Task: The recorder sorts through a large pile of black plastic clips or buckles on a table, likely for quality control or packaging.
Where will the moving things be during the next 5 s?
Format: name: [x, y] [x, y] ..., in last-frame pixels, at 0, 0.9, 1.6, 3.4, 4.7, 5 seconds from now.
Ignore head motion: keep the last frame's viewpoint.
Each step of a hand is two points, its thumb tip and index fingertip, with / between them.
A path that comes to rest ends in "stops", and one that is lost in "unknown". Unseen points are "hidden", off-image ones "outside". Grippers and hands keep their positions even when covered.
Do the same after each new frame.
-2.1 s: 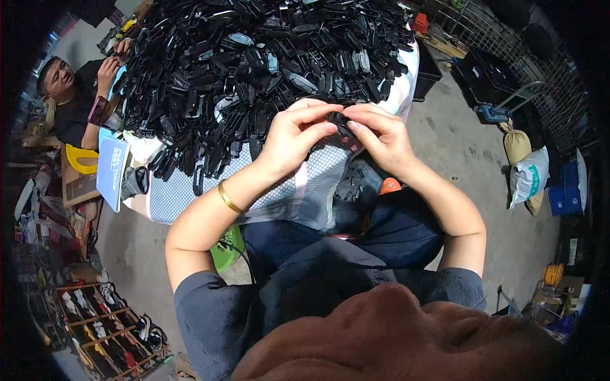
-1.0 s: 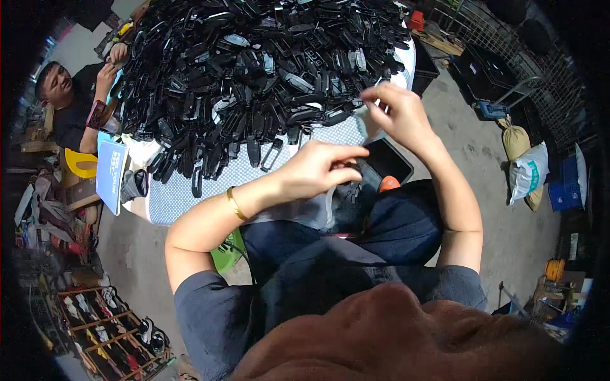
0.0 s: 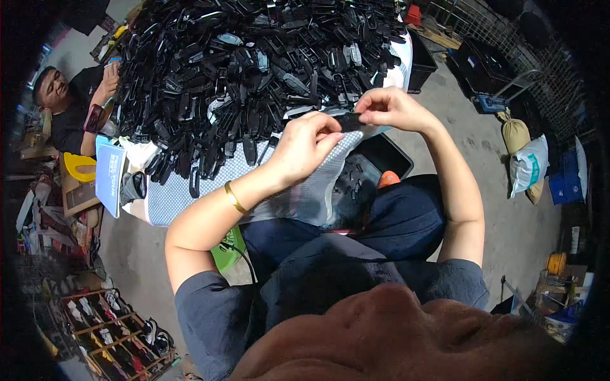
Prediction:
black plastic clip: [348, 121] [333, 119] [325, 103] hidden hidden hidden
left hand: [339, 143]/[337, 123] [335, 129]/[335, 110] [317, 110]/[316, 86] [345, 169]/[352, 140] [336, 69]/[339, 63] [337, 61]/[338, 46]
right hand: [361, 120]/[357, 114] [344, 87]/[342, 58] [333, 115]/[331, 94] [350, 120]/[351, 110] [355, 126]/[344, 115] [360, 127]/[345, 116]

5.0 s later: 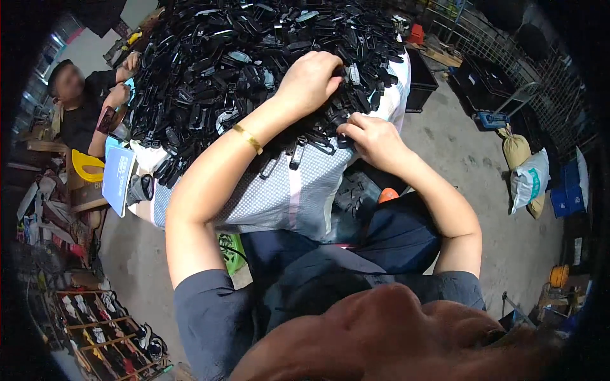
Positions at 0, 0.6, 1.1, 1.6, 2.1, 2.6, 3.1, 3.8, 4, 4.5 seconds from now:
black plastic clip: [338, 72] [312, 115] [323, 130] [325, 121] [328, 124] [332, 130] hidden hidden hidden hidden
black plastic clip piece: hidden hidden [351, 119] [335, 129] hidden hidden hidden hidden hidden hidden
black plastic clip: hidden hidden hidden hidden hidden hidden hidden hidden [316, 62] [328, 110]
left hand: [336, 80]/[338, 66] [315, 112]/[321, 102] [326, 138]/[329, 116] [320, 131]/[321, 109] [314, 119]/[323, 102] [319, 122]/[332, 115] [350, 202]/[353, 184] [331, 82]/[328, 73] [317, 66]/[313, 52] [325, 119]/[331, 101]
right hand: [357, 142]/[343, 131] [360, 148]/[336, 135] [352, 125]/[347, 106] [338, 124]/[329, 118] [329, 134]/[334, 120] [323, 147]/[332, 134] [348, 143]/[342, 131] [361, 136]/[356, 128] [363, 118]/[352, 105] [344, 115]/[342, 107]

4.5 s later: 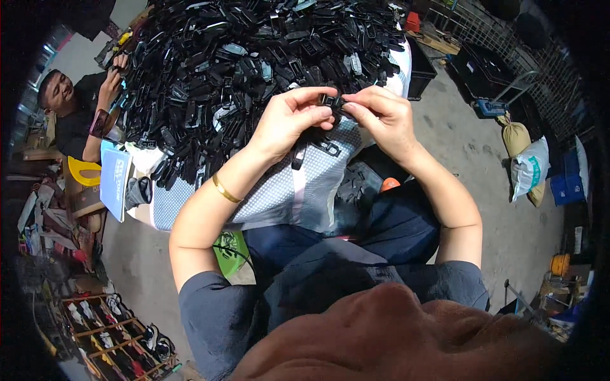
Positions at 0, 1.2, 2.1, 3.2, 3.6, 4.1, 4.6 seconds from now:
black plastic clip: [331, 102] [339, 121] hidden hidden hidden hidden hidden
black plastic clip: hidden hidden hidden [323, 123] [312, 115] [322, 117] [330, 131]
black plastic clip piece: hidden hidden [374, 80] [349, 101] [337, 116] hidden hidden
left hand: [328, 112]/[334, 93] [327, 117]/[338, 105] [354, 155]/[359, 135] [329, 137]/[332, 122] [315, 127]/[311, 101] [316, 128]/[316, 107] [314, 130]/[325, 117]
right hand: [348, 107]/[345, 98] [330, 137]/[346, 131] [380, 81]/[379, 74] [342, 107]/[339, 89] [335, 130]/[327, 110] [333, 131]/[325, 110] [324, 151]/[324, 135]

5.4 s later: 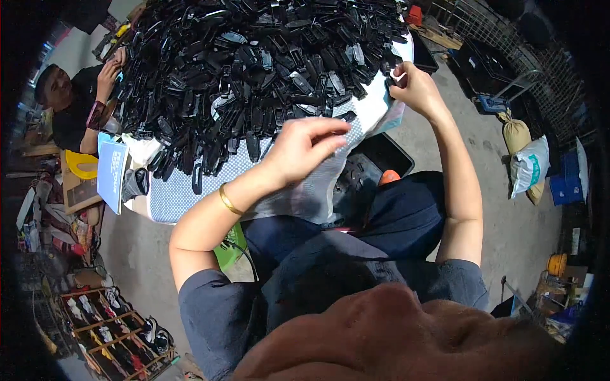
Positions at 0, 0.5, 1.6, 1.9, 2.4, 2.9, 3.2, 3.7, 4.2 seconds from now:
black plastic clip: [392, 82] [332, 141] [327, 104] [325, 105] [328, 117] hidden hidden hidden hidden
black plastic clip: hidden hidden hidden hidden hidden hidden hidden [323, 99] [326, 116]
left hand: [338, 143]/[342, 129] [325, 113]/[342, 135] [318, 110]/[322, 92] [315, 112]/[319, 93] [313, 114]/[324, 103] [352, 184]/[361, 163] [346, 171]/[353, 151] [318, 113]/[318, 88] [328, 130]/[326, 101]
right hand: [393, 90]/[397, 76] [351, 149]/[340, 135] [344, 109]/[333, 91] [340, 110]/[328, 97] [323, 136]/[327, 124] [359, 94]/[355, 83] [346, 89]/[350, 77] [359, 86]/[359, 69] [333, 125]/[334, 109]

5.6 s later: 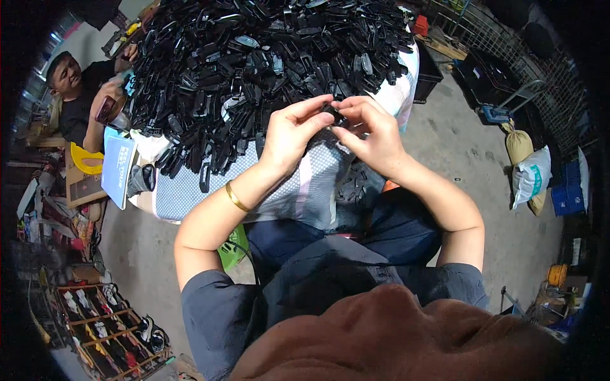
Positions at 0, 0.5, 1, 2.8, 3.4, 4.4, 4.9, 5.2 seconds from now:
black plastic clip: [335, 114] [336, 128] hidden hidden hidden hidden hidden hidden
black plastic clip: hidden hidden hidden hidden hidden hidden [280, 90] [297, 100]
left hand: [327, 116]/[329, 98] [330, 125]/[339, 115] [358, 190]/[370, 165] [326, 120]/[326, 99] [322, 114]/[332, 99] [331, 117]/[331, 95] [290, 89]/[293, 78] [305, 102]/[309, 89]
right hand: [336, 131]/[342, 114] [332, 147]/[344, 138] [391, 65]/[398, 48] [339, 125]/[337, 106] [331, 130]/[332, 114] [378, 98]/[372, 76] [321, 150]/[301, 141] [330, 123]/[321, 101]

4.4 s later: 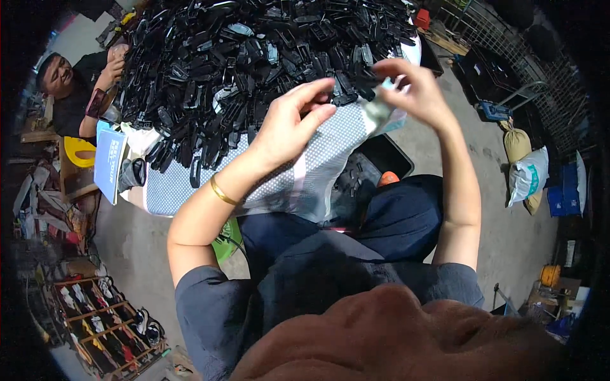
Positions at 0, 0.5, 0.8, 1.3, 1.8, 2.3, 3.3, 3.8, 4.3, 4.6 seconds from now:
black plastic clip: hidden [277, 79] [295, 90] [327, 99] [334, 107] [337, 114] hidden hidden hidden hidden
black plastic clip: hidden hidden hidden hidden hidden hidden [335, 129] [335, 123] [329, 104] [330, 107]
left hand: [331, 109]/[332, 86] [288, 78]/[292, 67] [304, 93]/[309, 79] [322, 112]/[324, 91] [316, 100]/[324, 82] [327, 116]/[338, 101] [341, 137]/[344, 132] [337, 137]/[338, 125] [325, 117]/[324, 97] [324, 117]/[322, 96]
right hand: [382, 91]/[376, 68] [319, 143]/[298, 134] [329, 116]/[321, 92] [340, 99]/[334, 94] [324, 125]/[324, 106] [352, 130]/[347, 108] [331, 93]/[335, 83] [329, 98]/[332, 91] [340, 119]/[336, 99] [343, 122]/[338, 103]

